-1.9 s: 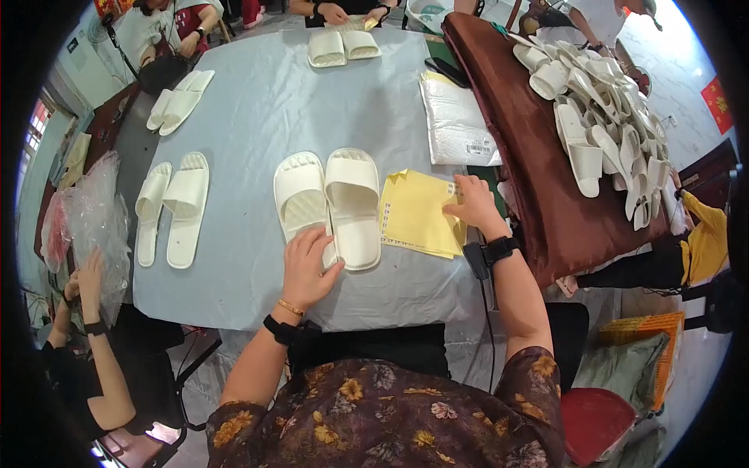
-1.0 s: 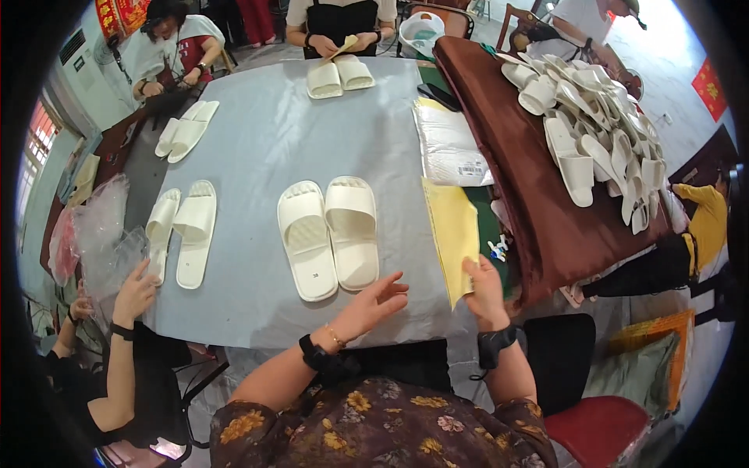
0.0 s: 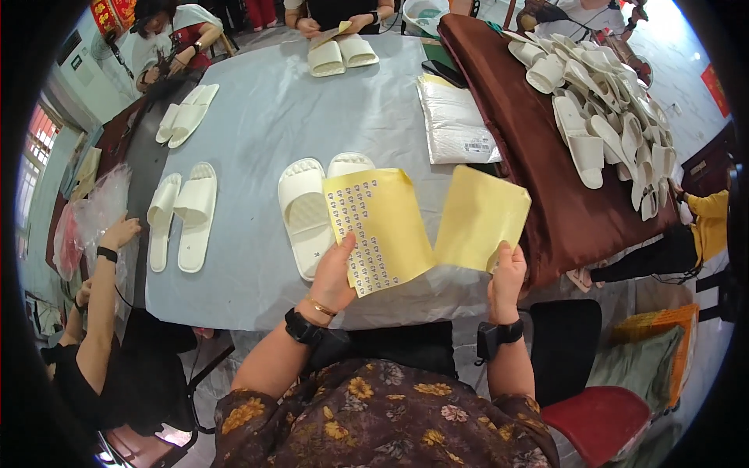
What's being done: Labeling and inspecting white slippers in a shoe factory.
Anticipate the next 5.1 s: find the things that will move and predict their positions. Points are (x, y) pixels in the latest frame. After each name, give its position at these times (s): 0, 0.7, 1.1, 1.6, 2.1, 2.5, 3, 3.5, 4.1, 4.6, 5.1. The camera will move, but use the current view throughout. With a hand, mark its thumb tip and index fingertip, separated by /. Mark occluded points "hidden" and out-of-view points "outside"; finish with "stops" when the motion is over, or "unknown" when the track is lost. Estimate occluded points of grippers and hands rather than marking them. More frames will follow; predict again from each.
stack of yellow sticker sheets: (378, 230) (414, 255) (418, 269) (413, 266) (445, 227) (435, 194) (440, 186) stops
white slipper: (304, 216) (304, 216) (304, 216) (304, 216) (304, 216) (304, 216) (304, 216) (304, 216) (317, 208) (317, 203) (313, 197)
white slipper: (351, 165) (351, 165) (351, 165) (351, 165) (351, 165) (351, 165) (351, 165) (351, 165) (368, 186) (360, 188) (357, 187)
left hand: (349, 233)/(367, 226) (383, 256)/(388, 245) (389, 269)/(380, 227) (389, 273)/(388, 229) (361, 257)/(354, 226) (303, 270)/(294, 248) (316, 278)/(302, 256) (332, 280)/(312, 254) (334, 270)/(324, 244) (333, 267)/(327, 238) (353, 243)/(346, 212)
right hand: (506, 242)/(499, 234) (449, 270)/(438, 258) (460, 256)/(463, 237) (462, 249)/(461, 238) (480, 227)/(476, 226) (467, 198)/(470, 193) (472, 194)/(483, 178) (387, 221)/(393, 204) (376, 241)/(372, 213) (379, 235)/(375, 216) (411, 178)/(410, 173)

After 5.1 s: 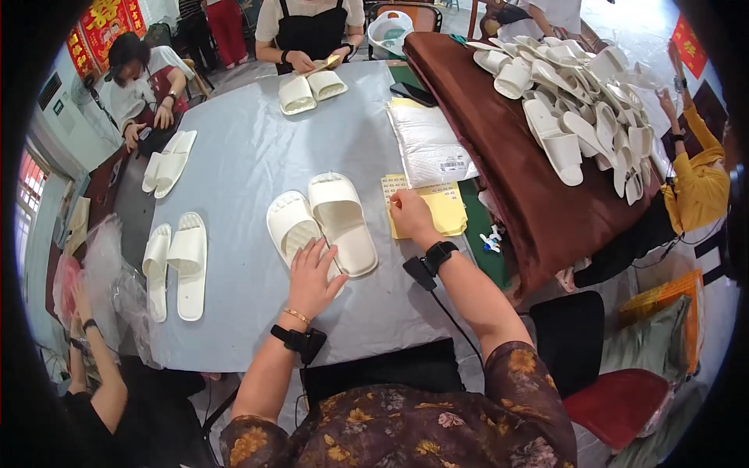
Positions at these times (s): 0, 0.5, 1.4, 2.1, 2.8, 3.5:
left hand: (344, 276)/(333, 246) (323, 281)/(323, 246) (311, 276)/(310, 240) stops
right hand: (392, 204)/(391, 199) (395, 208)/(396, 201) (332, 280)/(327, 275) (324, 273)/(330, 272) (333, 270)/(335, 268) (334, 264)/(335, 262)

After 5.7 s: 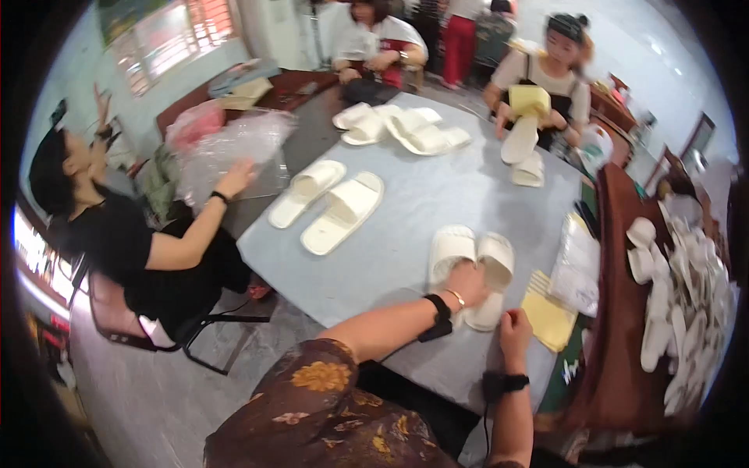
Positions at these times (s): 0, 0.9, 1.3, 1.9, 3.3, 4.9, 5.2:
white slipper: (451, 267) (339, 187) stops
white slipper: (491, 276) (391, 177) stops
white slipper: hidden hidden hidden hidden (551, 306) (431, 298) (432, 298)
white slipper: hidden hidden hidden hidden (579, 305) (476, 315) (476, 316)
left hand: (491, 291)/(478, 271) (411, 238)/(403, 220) (449, 278)/(444, 258) (430, 275)/(428, 256) (431, 257)/(433, 252) (416, 291)/(406, 297) (412, 283)/(408, 291)
right hand: (507, 314)/(507, 315) (509, 314)/(509, 315) (526, 319)/(524, 320) (627, 327)/(632, 326) (626, 324)/(622, 308) (497, 324)/(503, 309) (499, 326)/(500, 319)

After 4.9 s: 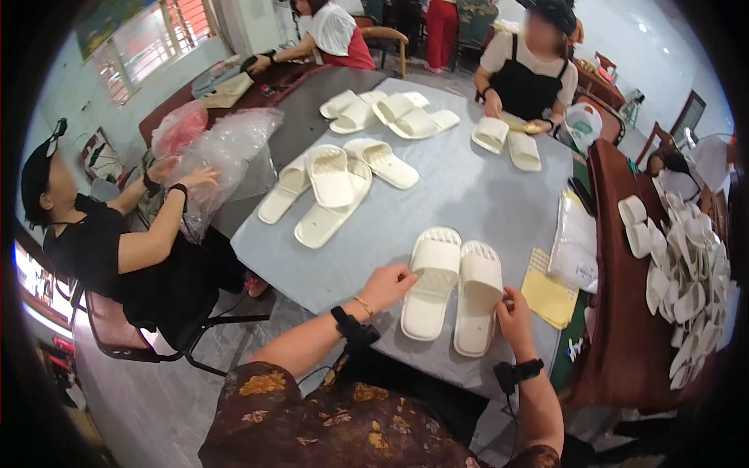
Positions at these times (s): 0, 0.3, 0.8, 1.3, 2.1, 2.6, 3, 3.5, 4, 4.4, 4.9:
bundle of clear plastic bags: hidden hidden hidden hidden hidden (593, 266) (593, 266) (593, 266) (581, 276) (559, 282) (506, 229)
left hand: (415, 277)/(405, 284) (410, 269)/(407, 277) (414, 278)/(409, 283) (414, 279)/(410, 283) (415, 280)/(410, 284) (415, 280)/(411, 283) (408, 280)/(405, 284) (445, 211)/(446, 157) (581, 369)/(588, 324) (556, 352)/(563, 312) (517, 299)/(477, 277)
right hand: (499, 305)/(504, 290) (501, 307)/(502, 300) (502, 307)/(501, 304) (503, 308)/(502, 304) (503, 309)/(502, 304) (504, 308)/(503, 304) (505, 310)/(505, 302) (576, 343)/(572, 331) (568, 336)/(559, 319) (559, 330)/(543, 306) (432, 307)/(501, 275)

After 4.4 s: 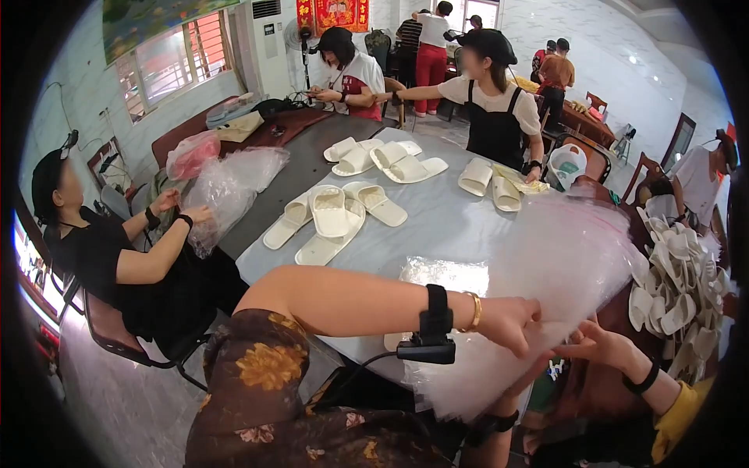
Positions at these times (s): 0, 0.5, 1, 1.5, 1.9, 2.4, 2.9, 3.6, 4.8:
white slipper: hidden hidden (436, 343) (436, 343) (445, 312) (451, 314) (453, 316) stops
bundle of clear plastic bags: (527, 298) (478, 252) (411, 206) (224, 123) (237, 157) (247, 177) (250, 171) (315, 197) (315, 197)
left hand: (524, 357)/(533, 324) (482, 308)/(451, 295) (396, 200)/(384, 189) (225, 129)/(221, 133) (255, 188)/(255, 188) (266, 217)/(263, 207) (264, 219)/(262, 205) (257, 222)/(258, 207) (423, 364)/(430, 338)
right hand: (531, 343)/(517, 324) (409, 318)/(469, 290) (451, 315)/(469, 290) (469, 339)/(474, 328) (464, 344)/(471, 333) (465, 348)/(471, 338) (463, 349)/(469, 337) (588, 333)/(592, 325) (507, 303)/(508, 301)

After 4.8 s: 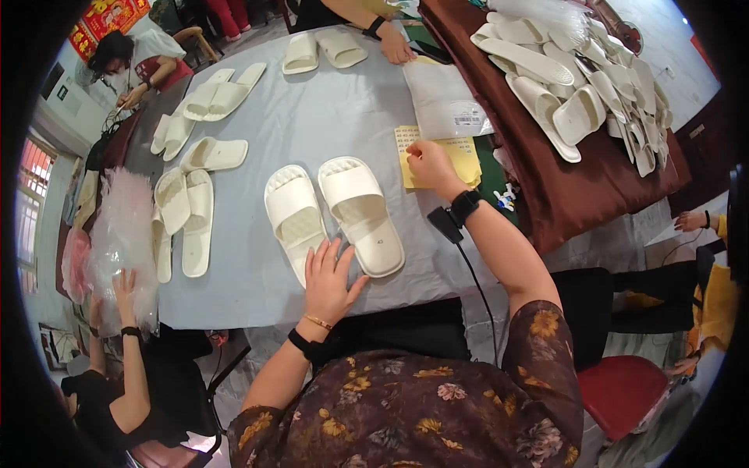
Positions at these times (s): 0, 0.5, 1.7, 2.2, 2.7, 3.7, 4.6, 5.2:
right hand: (408, 157)/(409, 154) (389, 215)/(388, 211) (387, 240)/(389, 238) (391, 240)/(389, 234) (395, 234)/(399, 231) (387, 237)/(390, 235) stops

